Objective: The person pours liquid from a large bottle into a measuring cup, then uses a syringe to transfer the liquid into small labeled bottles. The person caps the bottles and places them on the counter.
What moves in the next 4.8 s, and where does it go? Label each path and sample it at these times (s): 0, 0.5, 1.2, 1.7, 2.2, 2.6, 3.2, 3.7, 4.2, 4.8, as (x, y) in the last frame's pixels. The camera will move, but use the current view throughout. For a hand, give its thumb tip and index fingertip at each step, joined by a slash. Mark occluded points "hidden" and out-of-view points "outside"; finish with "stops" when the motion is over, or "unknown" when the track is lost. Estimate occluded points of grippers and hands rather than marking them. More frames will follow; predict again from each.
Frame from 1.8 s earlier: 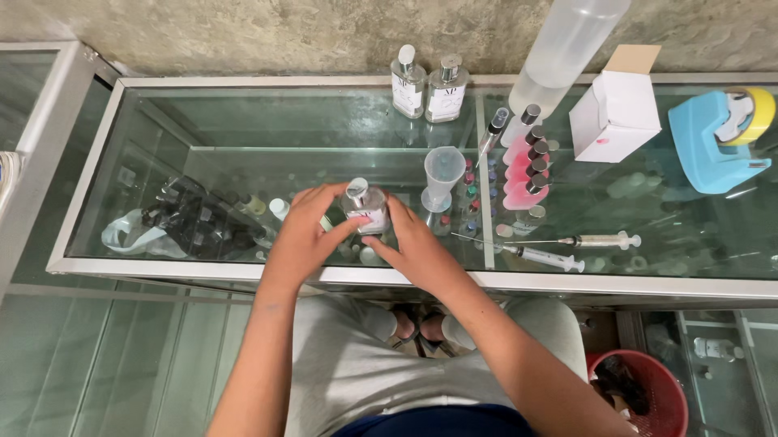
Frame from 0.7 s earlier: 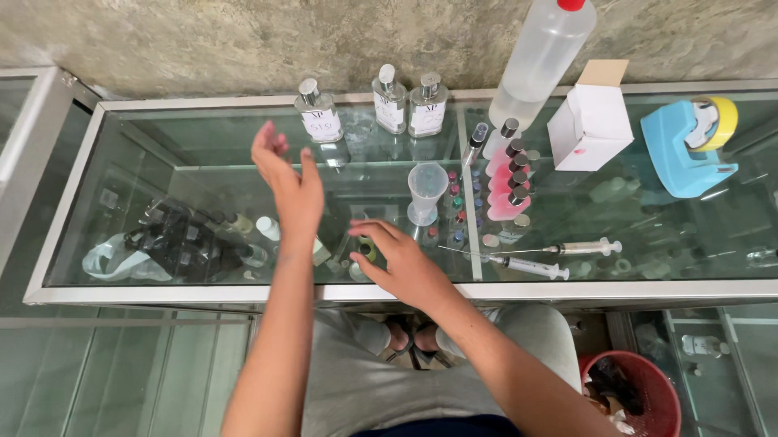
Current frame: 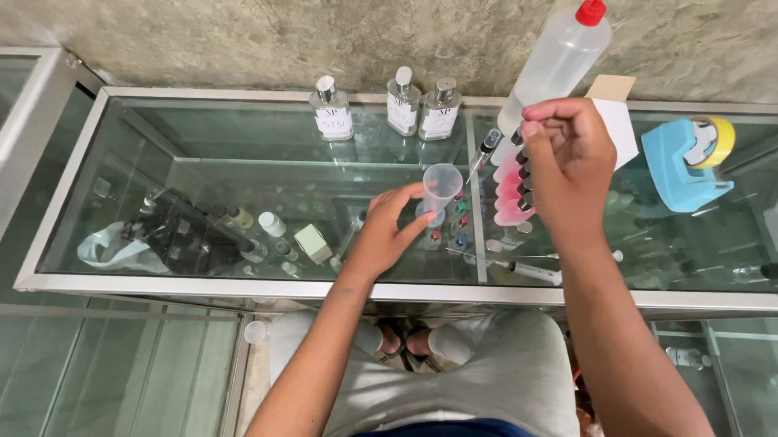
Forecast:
clear plastic measuring cup: (438, 193) (420, 183) (414, 180) (409, 183) (394, 194) (389, 200) stops
large squeeze bottle with red cap: (556, 66) (556, 66) (554, 66) (585, 13) (554, 79) (515, 142) (505, 149) stops
left hand: (438, 218)/(433, 186) (419, 206)/(408, 185) (413, 203)/(403, 180) (416, 210)/(405, 183) (389, 220)/(395, 191) (396, 223)/(392, 196) (381, 229)/(391, 204) (381, 228)/(392, 203) (379, 228)/(392, 206) (379, 228)/(390, 209)
right hand: (533, 122)/(534, 119) (581, 64)/(629, 41) (523, 71)/(573, 27) (531, 58)/outside (532, 136)/(557, 34) (521, 191)/(508, 106) (511, 196)/(505, 122) (511, 198)/(507, 126) (513, 202)/(510, 129) (513, 203)/(509, 132)

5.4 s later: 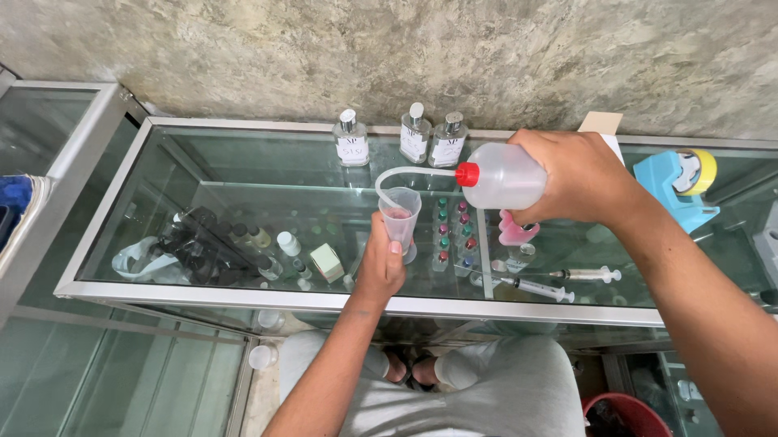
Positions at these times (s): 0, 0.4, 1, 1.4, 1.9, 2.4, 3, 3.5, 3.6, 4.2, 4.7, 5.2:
clear plastic measuring cup: (399, 217) (400, 218) (399, 219) (403, 218) (410, 209) (421, 204) (429, 206) (434, 209) (434, 210) (434, 210) (436, 208) (462, 203)
large squeeze bottle with red cap: (507, 176) (505, 176) (504, 176) (507, 174) (549, 142) (596, 104) (563, 82) (528, 111) stops
left hand: (396, 242)/(405, 224) (396, 242)/(405, 225) (396, 243)/(405, 223) (400, 243)/(406, 218) (413, 234)/(406, 205) (424, 228)/(418, 202) (432, 230)/(423, 211) (434, 231)/(428, 207) (432, 234)/(427, 208) (434, 235)/(427, 206) (434, 235)/(426, 210) (453, 237)/(451, 199)
right hand: (514, 221)/(511, 159) (515, 221)/(510, 160) (512, 222)/(504, 153) (515, 222)/(504, 147) (537, 187)/(545, 110) (567, 134)/(598, 69) (535, 93)/(568, 51) (505, 118)/(535, 84) (505, 119)/(533, 85) (515, 126)/(549, 74) (545, 250)/(553, 231) (533, 294)/(534, 281)

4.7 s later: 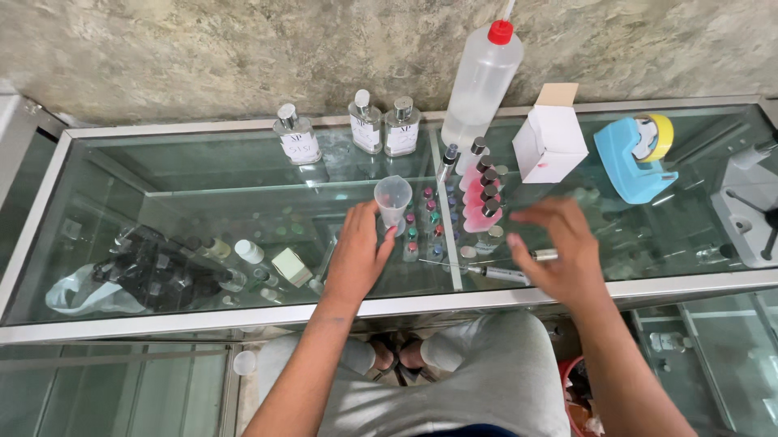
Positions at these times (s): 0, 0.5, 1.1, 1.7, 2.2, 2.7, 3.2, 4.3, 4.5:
labeled glass perfume bottle: (366, 129) (366, 129) (370, 129) (369, 139) (353, 217) (365, 226) (357, 231) (366, 226) (366, 225)
silver spray cap with dip tube: (362, 100) (362, 100) (365, 100) hidden hidden hidden (351, 211) stops
clear plastic measuring cup: (391, 203) (419, 194) stops
plastic syringe with long needle: (506, 274) (504, 272) (460, 291) (463, 289) (454, 280) (453, 276) (463, 270) stops
left hand: (394, 231)/(383, 205) (415, 230)/(408, 191) (367, 142)/(369, 73) (374, 139)/(368, 110) (363, 211)/(346, 185) (381, 230)/(368, 205) (361, 224)/(358, 193) (352, 223)/(362, 201) (349, 223)/(365, 207)
right hand: (507, 237)/(513, 217) (501, 280)/(501, 267) (457, 301)/(452, 287) (462, 298)/(454, 285) (458, 287)/(449, 275) (462, 285)/(448, 268) (369, 258)/(377, 207) (369, 241)/(372, 205) (367, 240)/(372, 206)

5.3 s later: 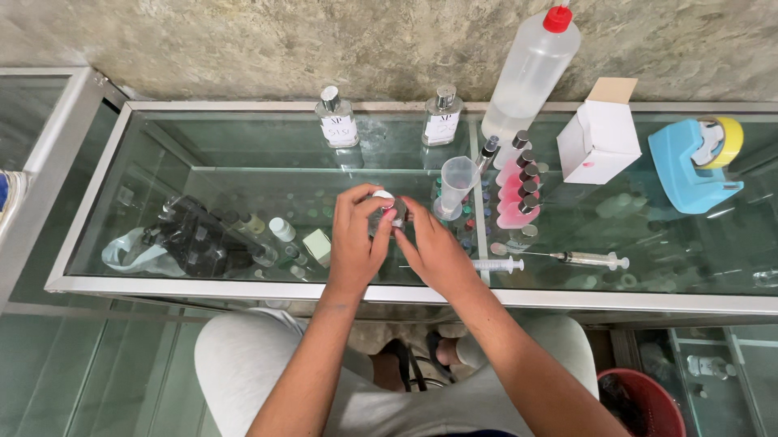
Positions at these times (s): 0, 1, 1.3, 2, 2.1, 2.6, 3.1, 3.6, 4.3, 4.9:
left hand: (391, 211)/(390, 201) (393, 212)/(387, 202) (392, 209)/(388, 197) (397, 209)/(386, 197) (398, 205)/(384, 195) (397, 206)/(381, 180) (400, 204)/(391, 187) stops

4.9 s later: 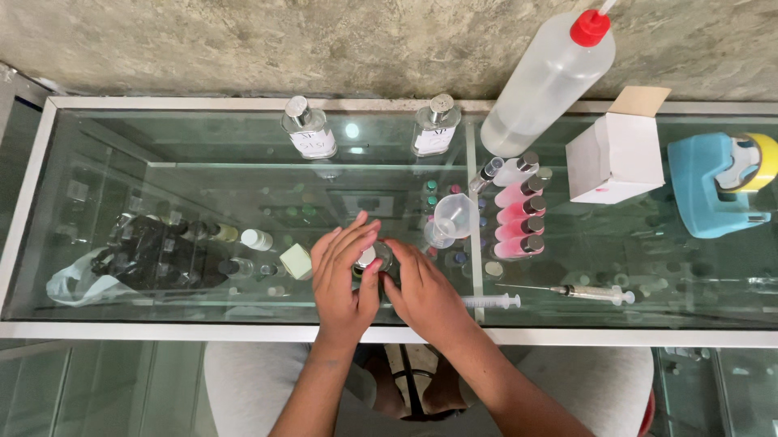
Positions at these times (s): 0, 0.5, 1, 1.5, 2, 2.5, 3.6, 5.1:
silver spray cap with dip tube: (366, 256) (364, 256) (363, 253) (363, 255) (366, 259) (365, 259) (365, 258) (209, 238)
left hand: (379, 260)/(375, 235) (365, 267)/(380, 237) (380, 261)/(373, 239) (367, 261)/(372, 240) (388, 258)/(385, 242) (368, 262)/(380, 240) (381, 263)/(381, 241) (186, 241)/(193, 213)

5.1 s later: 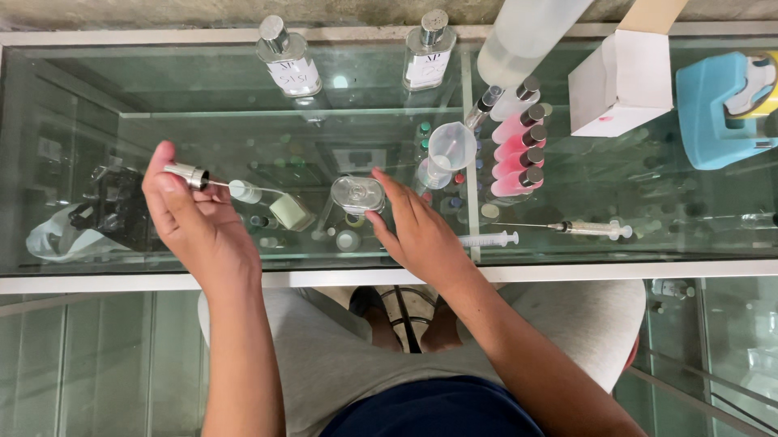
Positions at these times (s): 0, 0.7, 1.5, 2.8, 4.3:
labeled glass perfume bottle: (357, 195) (359, 196) (359, 196) (358, 203) (353, 214)
silver spray cap with dip tube: (188, 176) (284, 178) (307, 174) stops
plastic syringe with long needle: (484, 240) (484, 240) (496, 240) (480, 75) (340, 124)
left hand: (163, 178)/(168, 150) (289, 184)/(282, 160) (313, 191)/(294, 154) (377, 209)/(358, 162) (350, 212)/(351, 185)
right hand: (369, 220)/(377, 174) (440, 230)/(433, 212) (493, 250)/(491, 229) (534, 25)/(503, 36) (342, 92)/(322, 98)

